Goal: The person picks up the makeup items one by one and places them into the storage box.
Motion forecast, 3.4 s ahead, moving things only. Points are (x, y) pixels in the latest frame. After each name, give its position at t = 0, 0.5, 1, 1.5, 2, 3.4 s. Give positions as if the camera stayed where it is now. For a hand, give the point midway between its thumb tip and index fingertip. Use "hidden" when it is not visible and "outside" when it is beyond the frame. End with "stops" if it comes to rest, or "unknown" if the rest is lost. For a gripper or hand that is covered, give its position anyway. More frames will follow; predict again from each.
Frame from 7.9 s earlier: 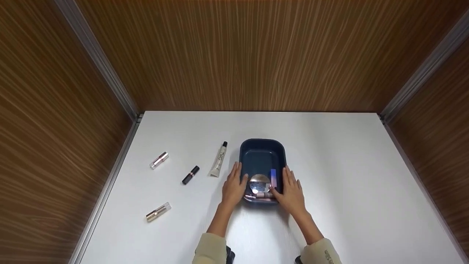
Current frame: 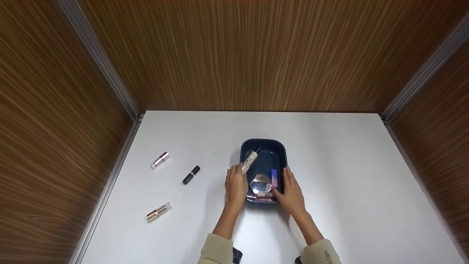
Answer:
cream tube with black cap: hidden (254, 163) (255, 164) (257, 167) (247, 168) (247, 175)

